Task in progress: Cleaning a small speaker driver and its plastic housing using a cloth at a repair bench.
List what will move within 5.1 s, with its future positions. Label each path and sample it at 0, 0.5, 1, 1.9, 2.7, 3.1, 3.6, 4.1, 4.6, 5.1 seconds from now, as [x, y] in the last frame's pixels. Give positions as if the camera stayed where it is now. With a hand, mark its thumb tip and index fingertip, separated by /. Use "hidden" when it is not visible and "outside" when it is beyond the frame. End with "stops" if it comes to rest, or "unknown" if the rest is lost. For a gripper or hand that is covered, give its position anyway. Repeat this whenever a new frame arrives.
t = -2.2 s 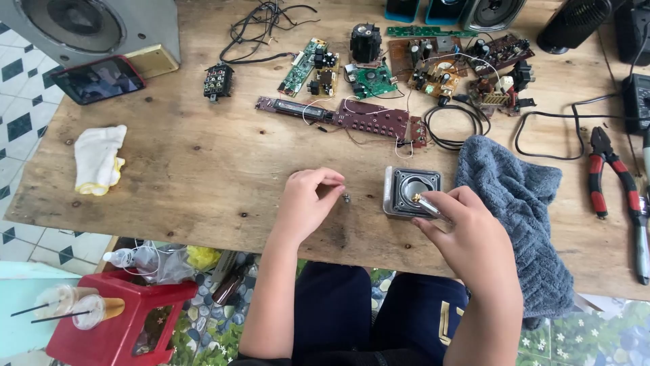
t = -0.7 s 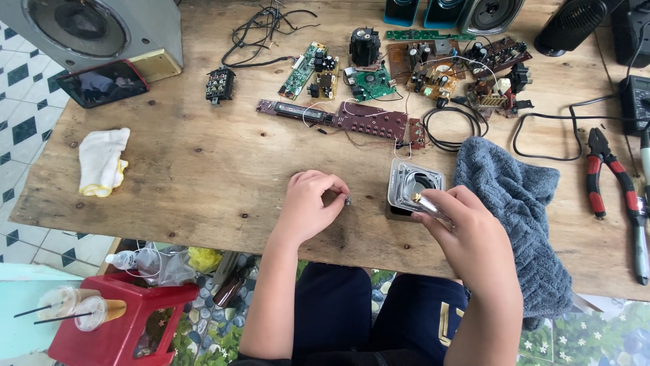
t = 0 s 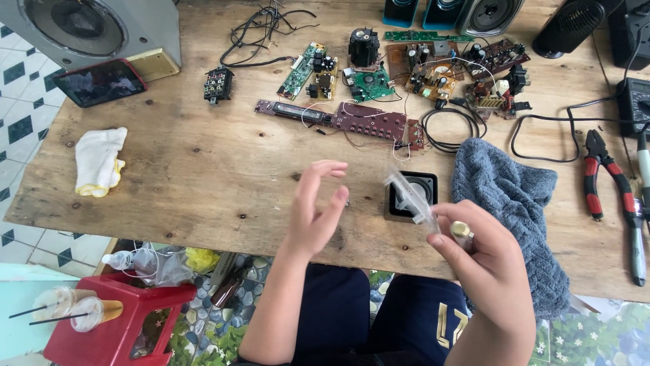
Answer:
clear plastic speaker cover: [411, 199] [379, 205] [371, 208] [373, 214] hidden hidden [421, 253] [506, 216] [516, 300] [532, 303]
slim clear-handled screwdriver: [462, 236] [450, 198] [454, 183] [455, 207] stops
grey-blue fluffy cloth: [513, 216] [513, 216] [513, 216] [501, 224] [451, 274] [468, 272] [449, 301] [504, 295] [543, 302] [571, 301]
left hand: [348, 187]/[348, 165] [374, 201]/[387, 170] [338, 191]/[374, 165] [335, 186]/[382, 169] [472, 340]/[498, 301] [454, 347]/[472, 328] [388, 271]/[440, 213] [482, 219]/[540, 202] [497, 330]/[527, 253] [527, 342]/[542, 250]
right hand: [431, 234]/[430, 219] [428, 201]/[429, 177] [440, 196]/[445, 179] [506, 221]/[526, 201] [457, 310]/[462, 300] [471, 315]/[487, 281] [445, 325]/[444, 295] [512, 309]/[520, 285] [519, 303]/[538, 292] [557, 307]/[602, 299]

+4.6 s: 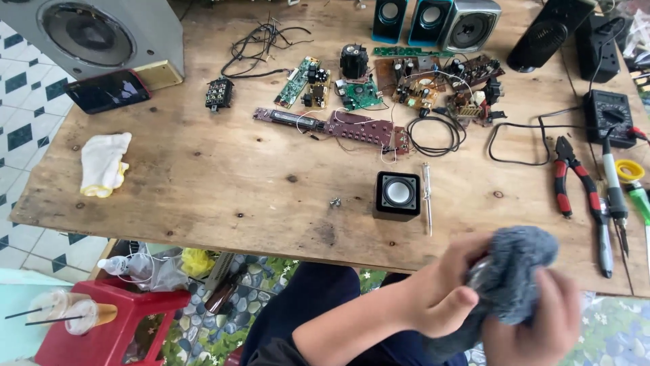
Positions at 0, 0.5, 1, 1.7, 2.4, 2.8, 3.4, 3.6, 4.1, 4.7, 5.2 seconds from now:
clear plastic speaker cover: [479, 272] [494, 276] [477, 255] [466, 253] [467, 233] [494, 260] [491, 248] [460, 225] [461, 237] [448, 263] [451, 262]
grey-blue fluffy cloth: [508, 280] [533, 279] [509, 256] [494, 271] [484, 271] [529, 261] [513, 269] [464, 283] [495, 268] [483, 252] [461, 277]
left hand: [461, 296]/[490, 233] [490, 309]/[503, 231] [473, 285]/[485, 213] [455, 266]/[471, 197] [446, 251]/[476, 197] [490, 281]/[515, 218] [476, 267]/[498, 212] [433, 231]/[467, 191] [459, 237]/[450, 175] [454, 230]/[491, 203] [427, 253]/[473, 217]
right hand: [490, 285]/[507, 274] [523, 287]/[561, 278] [478, 284]/[487, 276] [481, 284]/[480, 275] [465, 290]/[468, 283] [524, 276]/[526, 277] [508, 281]/[514, 261] [461, 295]/[466, 295] [476, 279]/[495, 265] [466, 278]/[483, 251] [467, 301]/[468, 275]

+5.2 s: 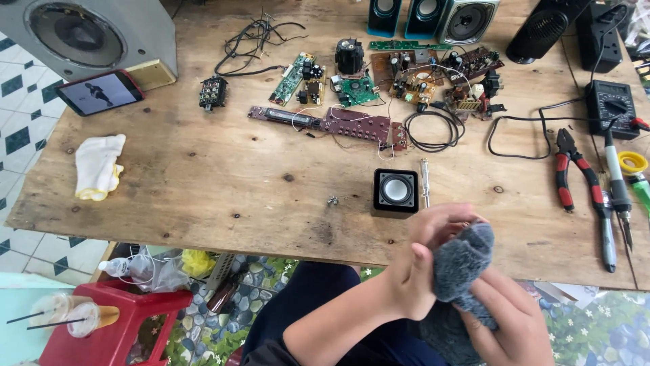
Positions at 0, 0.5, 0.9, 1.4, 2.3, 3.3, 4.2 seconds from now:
clear plastic speaker cover: [449, 262] [452, 261] [437, 285] [432, 297] [426, 312] hidden hidden
grey-blue fluffy cloth: [460, 277] [481, 272] [467, 286] [457, 288] [459, 301] [432, 294] [448, 281]
left hand: [424, 254]/[471, 216] [427, 273]/[452, 221] [419, 282]/[437, 228] [415, 283]/[434, 232] [413, 281]/[437, 235] [400, 240]/[429, 219] [404, 248]/[436, 215]
right hand: [467, 300]/[467, 274] [490, 276]/[491, 256] [473, 289]/[474, 265] [468, 293]/[467, 265] [469, 305]/[472, 274] [444, 306]/[441, 281] [450, 284]/[450, 259]

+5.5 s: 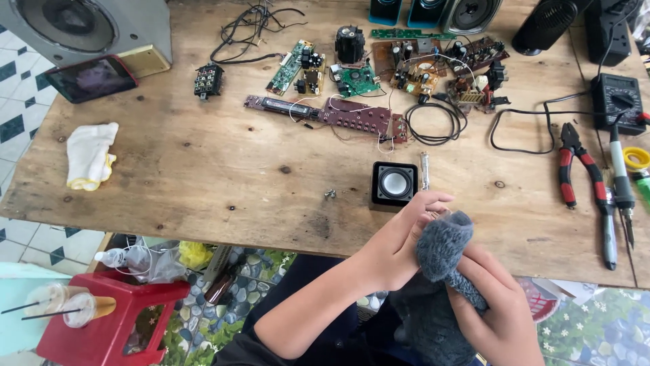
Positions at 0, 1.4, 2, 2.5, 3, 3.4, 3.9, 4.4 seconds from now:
clear plastic speaker cover: hidden [400, 216] [394, 217] [395, 220] [396, 224] [376, 218] [402, 209] [381, 215]
grey-blue fluffy cloth: [439, 274] [406, 266] [402, 265] [413, 260] [464, 252] [416, 257] [405, 261] [395, 268]
left hand: [420, 220]/[451, 198] [374, 200]/[407, 190] [369, 194]/[400, 190] [376, 195]/[402, 189] [378, 200]/[409, 193] [368, 185]/[391, 183] [383, 201]/[408, 195] [365, 204]/[383, 197]
right hand: [453, 282]/[444, 259] [411, 273]/[408, 247] [413, 266]/[408, 247] [419, 255]/[416, 238] [475, 244]/[471, 242] [446, 269]/[426, 238] [432, 271]/[406, 237] [426, 280]/[402, 254]

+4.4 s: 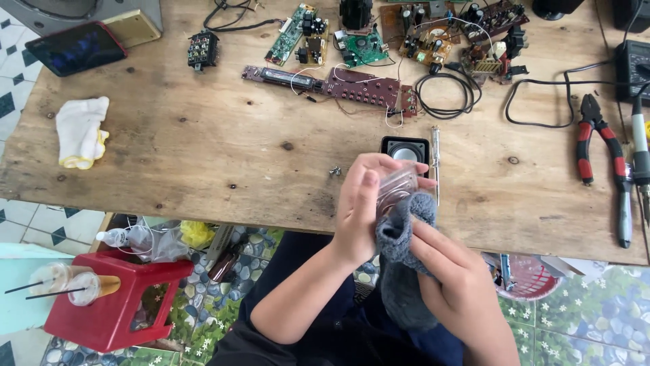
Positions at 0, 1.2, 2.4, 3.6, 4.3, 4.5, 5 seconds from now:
clear plastic speaker cover: [396, 193] [413, 203] [430, 237] [405, 252] [414, 229] [429, 221] [420, 214]
grey-blue fluffy cloth: [406, 249] [428, 257] [460, 242] [429, 253] [429, 264] [452, 249] [441, 262]
left hand: [379, 182]/[398, 175] [404, 222]/[440, 188] [423, 263]/[462, 193] [417, 311]/[419, 221] [400, 261]/[439, 191] [415, 250]/[453, 184] [407, 225]/[448, 180]
right hand: [438, 262]/[414, 235] [439, 250]/[439, 238] [459, 245]/[457, 235] [416, 263]/[420, 274] [434, 269]/[445, 270] [452, 245]/[460, 230] [453, 249]/[459, 243]

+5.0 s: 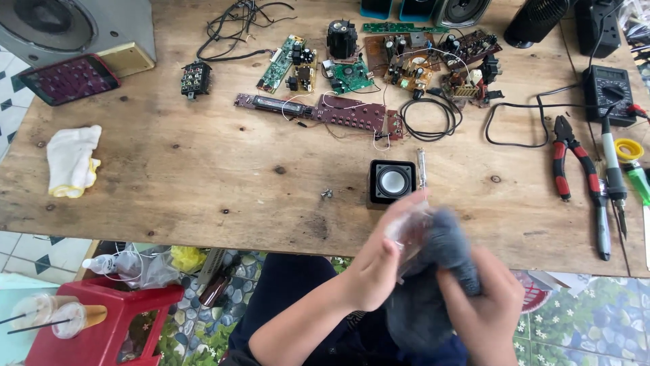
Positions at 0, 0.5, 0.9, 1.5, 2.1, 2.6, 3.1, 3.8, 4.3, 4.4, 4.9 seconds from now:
clear plastic speaker cover: [408, 236] [384, 236] [409, 242] [420, 253] [401, 236] [380, 234] [405, 230] [408, 229] [400, 249] [414, 262] hidden
grey-blue fluffy cloth: [432, 280] [434, 284] [447, 280] [454, 257] [412, 278] [410, 279] [407, 272] [416, 271] [426, 287] [445, 281] [494, 365]
left hand: [396, 249]/[434, 201] [359, 226]/[395, 192] [414, 243]/[429, 194] [419, 283]/[443, 217] [372, 256]/[425, 203] [342, 214]/[403, 186] [374, 223]/[426, 204] [379, 228]/[429, 209] [365, 223]/[423, 205] [379, 238]/[437, 214] [337, 156]/[324, 129]
right hand: [442, 266]/[448, 260] [422, 287]/[438, 269] [452, 254]/[464, 248] [439, 264]/[448, 256] [403, 293]/[407, 274] [420, 274]/[425, 256] [397, 289]/[407, 266] [408, 281]/[417, 260] [444, 277]/[445, 260] [446, 277]/[450, 259] [518, 365]/[518, 343]

